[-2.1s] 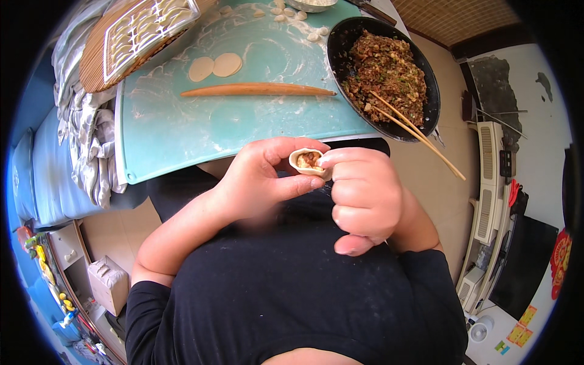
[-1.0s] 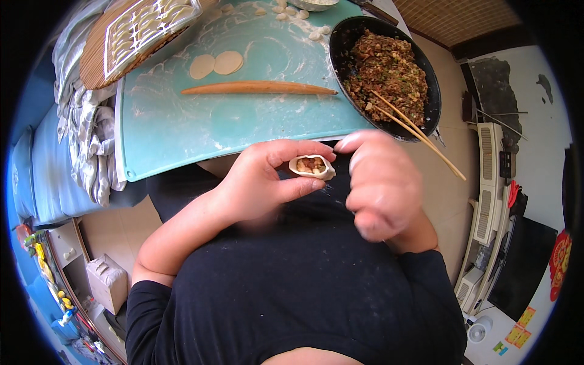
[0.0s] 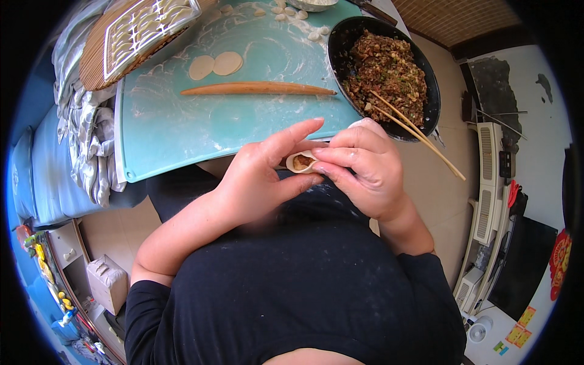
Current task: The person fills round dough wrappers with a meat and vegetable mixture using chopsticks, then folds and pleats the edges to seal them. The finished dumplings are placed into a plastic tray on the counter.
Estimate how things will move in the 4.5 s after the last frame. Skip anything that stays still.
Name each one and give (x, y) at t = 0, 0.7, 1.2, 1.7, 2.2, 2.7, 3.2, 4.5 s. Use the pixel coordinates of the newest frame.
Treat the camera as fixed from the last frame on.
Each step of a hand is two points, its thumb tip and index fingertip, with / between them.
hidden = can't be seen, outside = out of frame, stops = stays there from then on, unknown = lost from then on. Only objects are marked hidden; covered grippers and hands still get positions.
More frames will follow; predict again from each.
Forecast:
filled dough dumpling: (304, 162) (302, 159) (302, 157) (309, 157) (310, 164) (306, 165) (296, 155) (285, 135)
left hand: (312, 182)/(319, 121) (318, 177)/(317, 164) (313, 174)/(314, 163) (315, 172)/(320, 159) (315, 170)/(322, 161) (304, 165)/(314, 156) (292, 155)/(302, 137) (283, 142)/(283, 116)
right hand: (323, 165)/(323, 154) (316, 163)/(308, 145) (310, 156)/(301, 144) (310, 150)/(303, 129) (305, 147)/(301, 133) (320, 136)/(331, 147) (310, 147)/(324, 158) (301, 148)/(311, 154)

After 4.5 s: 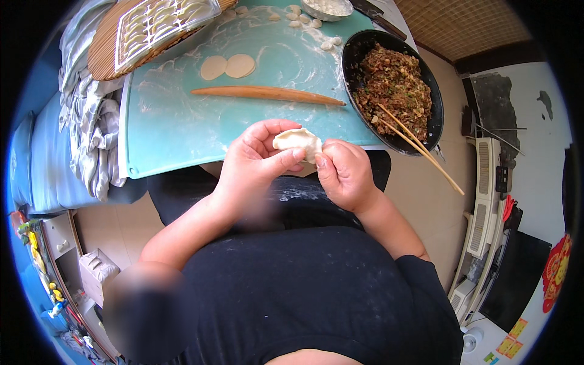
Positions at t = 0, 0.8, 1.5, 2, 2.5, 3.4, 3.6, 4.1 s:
filled dough dumpling: (298, 143) (320, 146) (317, 149) (313, 146) (284, 84) (163, 1) stops
left hand: (298, 150)/(299, 124) (307, 174)/(308, 136) (293, 153)/(294, 145) (291, 156)/(287, 145) (209, 113)/(190, 92) (211, 113)/(197, 97) (209, 113)/(195, 97) (219, 93)/(218, 79)
right hand: (315, 157)/(323, 163) (323, 161)/(305, 124) (309, 165)/(309, 129) (307, 164)/(305, 127) (275, 93)/(274, 74) outside outside (331, 121)/(336, 125)

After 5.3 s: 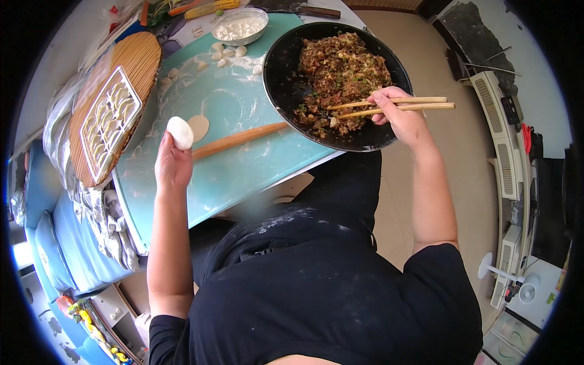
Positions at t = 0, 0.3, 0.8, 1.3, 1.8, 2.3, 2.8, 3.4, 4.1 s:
round dough wrapper: (180, 132) (203, 150) (278, 154) (275, 141) (272, 120) (265, 126) (276, 141) (272, 138) (262, 146)
pair of wooden chopsticks: (391, 106) (388, 97) (376, 109) (378, 115) (371, 121) (364, 142) (383, 133) (353, 167) (344, 178)
left hand: (167, 134)/(173, 124) (194, 148)/(203, 134) (265, 143)/(283, 140) (263, 134)/(277, 127) (255, 115)/(273, 105) (247, 123)/(264, 113) (257, 134)/(275, 126) (254, 130)/(273, 122) (242, 139)/(264, 130)
right hand: (380, 92)/(375, 97) (371, 86)/(368, 89) (366, 98)/(356, 101) (381, 101)/(365, 107) (379, 109)/(361, 110) (380, 139)/(369, 131) (381, 121)/(369, 122) (352, 164)/(346, 157) (369, 194)/(359, 172)

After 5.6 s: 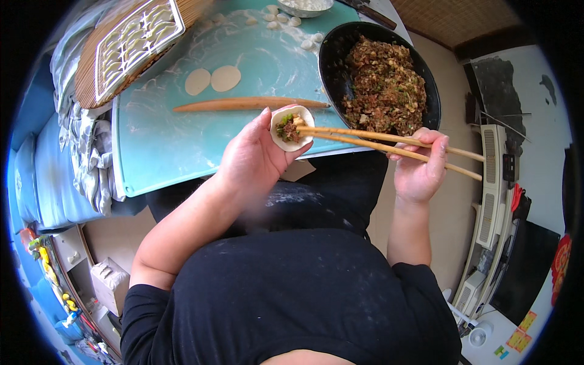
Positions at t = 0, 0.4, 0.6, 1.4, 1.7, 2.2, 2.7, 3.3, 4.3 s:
round dough wrapper: (292, 128) (305, 135) (306, 137) (326, 135) (328, 133) (319, 130) (312, 131) (303, 133) (288, 130)
pair of wooden chopsticks: (392, 144) (392, 143) (422, 138) (421, 160) (414, 178) (398, 198) (409, 161) (402, 154) (427, 157)
left hand: (264, 107)/(298, 107) (280, 110)/(313, 116) (286, 113)/(316, 121) (313, 113)/(334, 123) (314, 113)/(336, 119) (297, 107)/(330, 115) (279, 104)/(323, 110) (270, 106)/(315, 111) (262, 110)/(295, 112)
right hand: (444, 140)/(421, 139) (440, 133)/(421, 135) (459, 141)/(442, 138) (431, 156)/(418, 151) (423, 187)/(411, 176) (409, 234)/(406, 206) (465, 173)/(442, 166) (457, 154)/(433, 152) (434, 145)/(429, 151)

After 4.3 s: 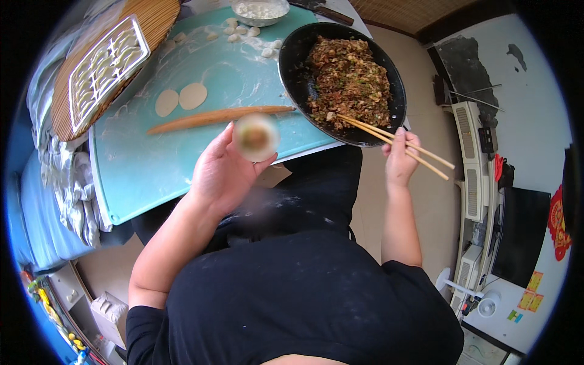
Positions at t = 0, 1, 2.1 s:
round dough wrapper: (255, 138) (264, 152) (262, 172)
pair of wooden chopsticks: (397, 141) (379, 142) (379, 142)
left hand: (228, 122)/(260, 120) (242, 137)/(274, 136) (280, 185)/(276, 143)
right hand: (402, 129)/(398, 135) (285, 173)/(279, 166) (285, 173)/(289, 167)

